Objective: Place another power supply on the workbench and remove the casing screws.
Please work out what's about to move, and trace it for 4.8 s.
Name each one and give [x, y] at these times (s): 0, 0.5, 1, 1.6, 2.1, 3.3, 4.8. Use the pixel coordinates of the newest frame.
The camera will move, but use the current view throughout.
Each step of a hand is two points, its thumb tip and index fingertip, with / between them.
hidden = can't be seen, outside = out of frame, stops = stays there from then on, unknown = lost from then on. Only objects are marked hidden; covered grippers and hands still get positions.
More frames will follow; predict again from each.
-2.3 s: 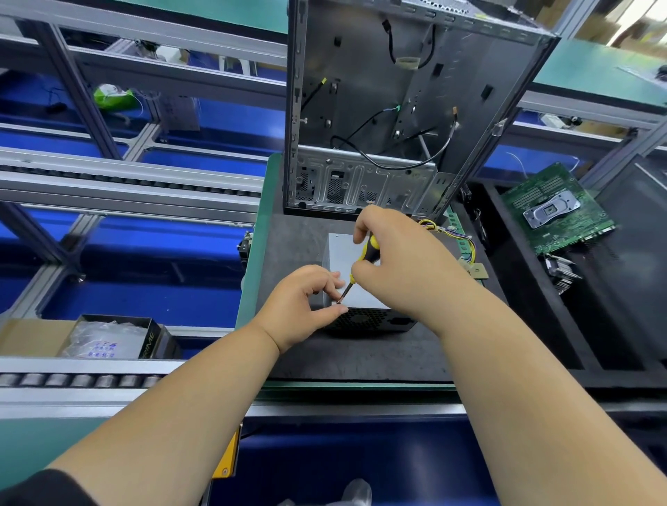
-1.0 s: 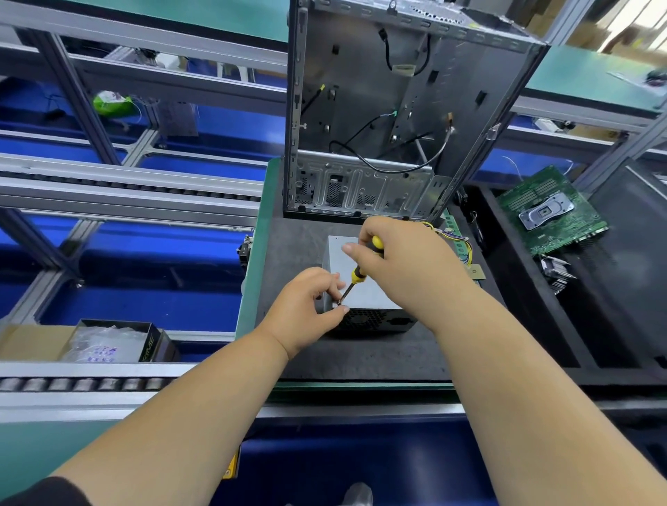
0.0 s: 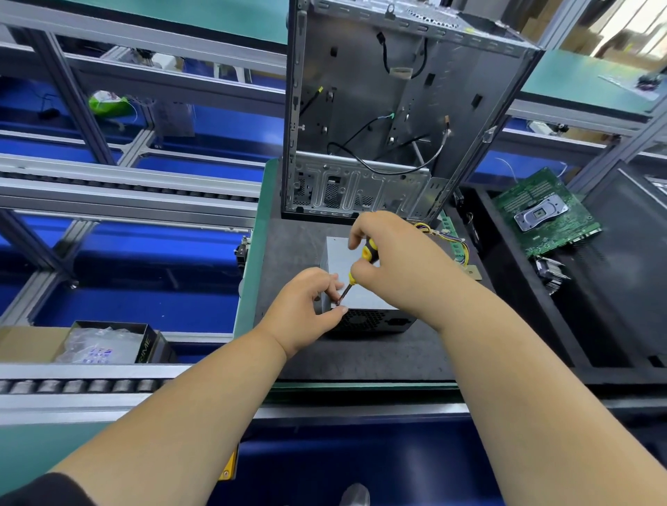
yellow and black screwdriver: [364, 261] [360, 263] [360, 263] [362, 260] [358, 261] [354, 267] [477, 213]
power supply unit with cables: [365, 299] [364, 299] [365, 300] [365, 300] [365, 299] [366, 300] [329, 291]
grey metal power supply cover: [350, 274] [350, 274] [351, 275] [355, 282] [352, 274] [357, 285] [306, 277]
left hand: [341, 307]/[335, 303] [342, 307]/[337, 301] [342, 307]/[335, 302] [343, 307]/[336, 302] [342, 306]/[335, 302] [344, 309]/[335, 303] [409, 248]/[424, 264]
right hand: [358, 258]/[353, 246] [359, 255]/[357, 242] [355, 258]/[360, 249] [337, 251]/[360, 249] [354, 260]/[356, 248] [332, 244]/[357, 243] [504, 215]/[487, 225]

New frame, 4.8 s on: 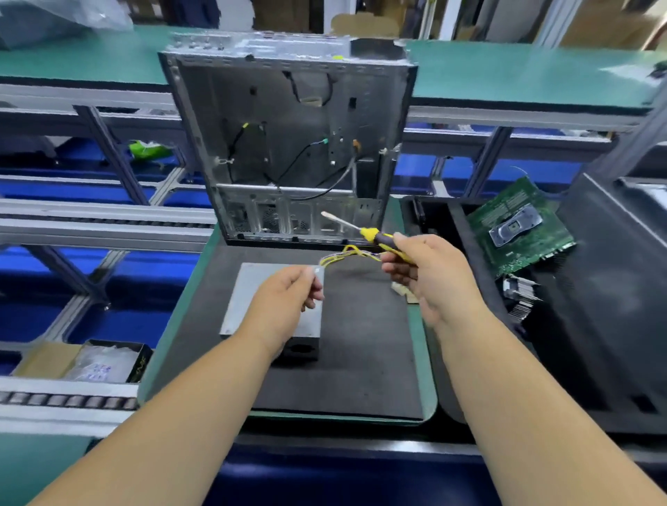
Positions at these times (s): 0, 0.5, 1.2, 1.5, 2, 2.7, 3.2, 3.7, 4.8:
yellow and black screwdriver: [370, 235] outside [549, 262] [405, 272] [313, 279] [305, 237] [290, 199] [306, 230] [361, 283]
power supply unit with cables: [266, 313] [266, 313] [304, 317] [293, 314] [298, 312] [304, 290] [305, 280] [309, 289] [312, 295]
grey metal power supply cover: [255, 295] [255, 295] [272, 293] [290, 300] [299, 299] [306, 261] [309, 250] [311, 278] [315, 285]
left hand: [306, 272]/[317, 288] [483, 311]/[486, 304] [350, 281]/[358, 269] [277, 289]/[245, 267] [282, 308]/[255, 294] [264, 249]/[251, 279] [267, 245]/[258, 247] [275, 306]/[275, 258] [270, 255]/[269, 276]
right hand: [394, 237]/[385, 248] [530, 270]/[530, 271] [430, 294]/[428, 285] [348, 309]/[349, 288] [319, 347]/[331, 274] [330, 261]/[355, 283] [325, 246]/[331, 262] [331, 301]/[337, 268] [385, 303]/[407, 297]

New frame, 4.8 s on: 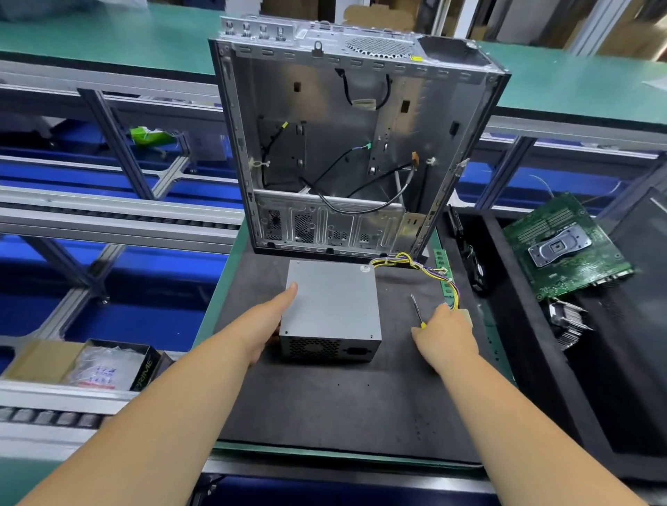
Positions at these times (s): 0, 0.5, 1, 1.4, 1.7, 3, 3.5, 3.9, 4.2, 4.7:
yellow and black screwdriver: [422, 323] [418, 302] stops
power supply unit with cables: [331, 312] [331, 309] [345, 316] [350, 316] [350, 317] [351, 318] [353, 293] [355, 300] [352, 301] [355, 292]
grey metal power supply cover: [331, 298] [331, 298] [345, 306] [350, 308] [350, 309] [350, 316] [349, 308] [349, 319] [345, 322] [343, 331]
left hand: [300, 278]/[291, 295] [313, 274]/[297, 292] [324, 295]/[316, 309] [331, 297]/[323, 308] [334, 300]/[321, 310] [342, 275]/[316, 293] [317, 247]/[314, 244] [314, 267]/[319, 258] [311, 274]/[327, 256] [307, 293]/[323, 259]
right hand: [418, 327]/[440, 320] [360, 281]/[356, 305] [373, 293]/[366, 315] [384, 293]/[387, 313] [383, 296]/[389, 316] [361, 283]/[362, 297] [399, 266]/[386, 275] [397, 285]/[395, 284] [394, 292]/[397, 291] [390, 320]/[391, 300]

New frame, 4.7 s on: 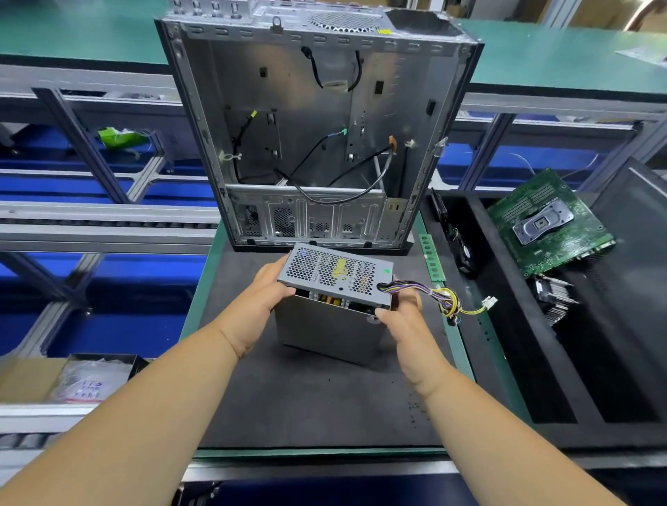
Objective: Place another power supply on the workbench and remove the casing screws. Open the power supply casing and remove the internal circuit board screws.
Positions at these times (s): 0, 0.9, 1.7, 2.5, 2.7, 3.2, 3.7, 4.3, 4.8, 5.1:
yellow and black screwdriver: [402, 294] [402, 294] [402, 294] [402, 294] [402, 294] [402, 294] [402, 294] [407, 310] [411, 322] [418, 305]
power supply unit with cables: [337, 287] [340, 318] [341, 339] [283, 313] [283, 313] [283, 313] [283, 313] [283, 313] [349, 311] [365, 308]
grey metal power supply cover: [328, 329] [341, 315] [343, 295] [287, 242] [246, 239] [242, 261] [243, 262] [241, 275] stops
left hand: [289, 292]/[303, 255] [319, 292]/[310, 304] [322, 270]/[300, 289] [245, 251]/[255, 245] [201, 265]/[212, 268] [175, 260]/[218, 280] [167, 259]/[192, 269] [246, 273]/[243, 246] [339, 306]/[345, 286] [373, 324]/[361, 294]
right hand: [376, 313]/[376, 292] [373, 270]/[378, 293] [369, 268]/[370, 288] [283, 229]/[313, 192] [229, 279]/[248, 202] [244, 315]/[212, 262] [236, 324]/[215, 276] [325, 256]/[332, 234] [399, 320]/[419, 313] [414, 293]/[409, 293]

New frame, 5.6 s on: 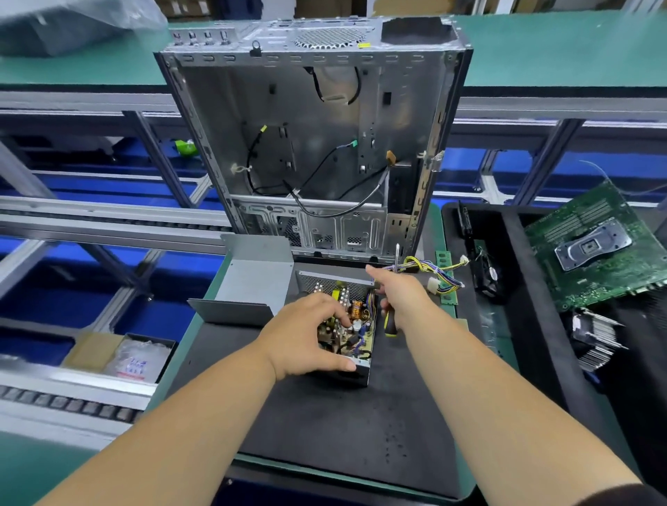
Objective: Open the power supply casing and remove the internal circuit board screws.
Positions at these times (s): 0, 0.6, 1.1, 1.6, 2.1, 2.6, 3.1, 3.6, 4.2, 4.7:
yellow and black screwdriver: [392, 308] [409, 323] [373, 279] [366, 266] [375, 282] [402, 288] [421, 270] [394, 240] [380, 238] [377, 240]
power supply unit with cables: [342, 327] [348, 329] [340, 333] [334, 330] [334, 337] [326, 367] [335, 324] [327, 318] stops
left hand: [356, 366]/[351, 327] [358, 369]/[340, 355] [359, 369]/[340, 355] [341, 366]/[336, 335] [329, 364]/[329, 337] [340, 327]/[335, 320] [346, 273]/[348, 274] [357, 277]/[364, 271] [376, 297]/[374, 285] [375, 296]/[374, 286]
right hand: [366, 266]/[373, 282] [382, 288]/[392, 303] [365, 278]/[379, 293] [351, 274]/[376, 289] [386, 297]/[382, 285] [407, 288]/[399, 277] [432, 266]/[434, 264] [408, 218]/[411, 213] [390, 219]/[393, 208] [387, 221]/[381, 206]

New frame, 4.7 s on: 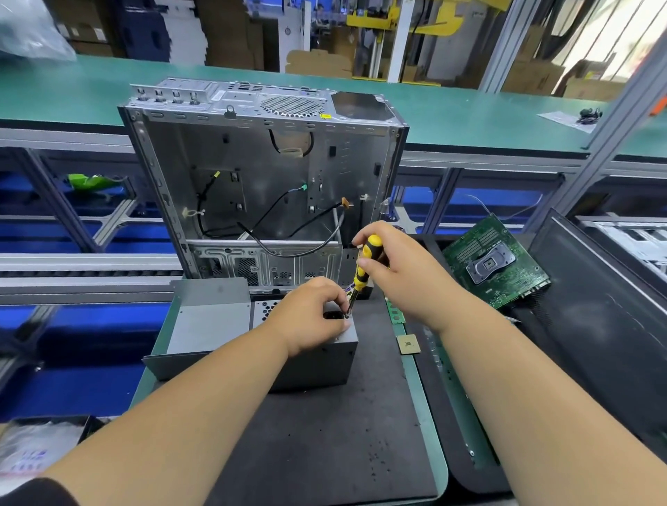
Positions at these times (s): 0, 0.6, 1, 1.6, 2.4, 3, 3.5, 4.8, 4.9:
right hand: [359, 258]/[354, 245] [349, 245]/[356, 228] [359, 241]/[347, 229] [355, 235]/[343, 246] [378, 210]/[345, 241] [368, 220]/[339, 237] [361, 219]/[345, 240] [365, 216]/[344, 237] [373, 216]/[345, 240]

